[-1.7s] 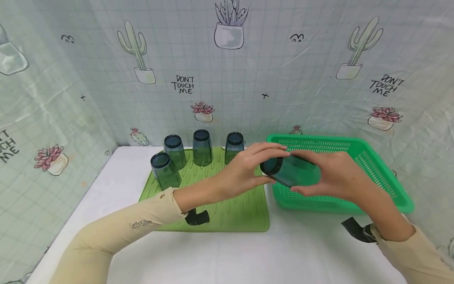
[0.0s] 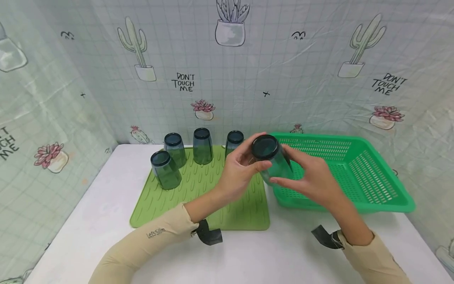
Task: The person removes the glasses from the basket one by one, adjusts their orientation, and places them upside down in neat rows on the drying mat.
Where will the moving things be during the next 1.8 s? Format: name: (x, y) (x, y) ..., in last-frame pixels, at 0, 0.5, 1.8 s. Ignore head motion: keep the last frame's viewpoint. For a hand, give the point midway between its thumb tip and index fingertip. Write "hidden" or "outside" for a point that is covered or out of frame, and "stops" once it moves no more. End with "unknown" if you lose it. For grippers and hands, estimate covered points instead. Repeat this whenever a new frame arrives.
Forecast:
dark teal drinking glass: (272, 159) (261, 158) (211, 157)
left hand: (265, 147) (259, 149) (210, 148)
right hand: (275, 165) (279, 166) (312, 176)

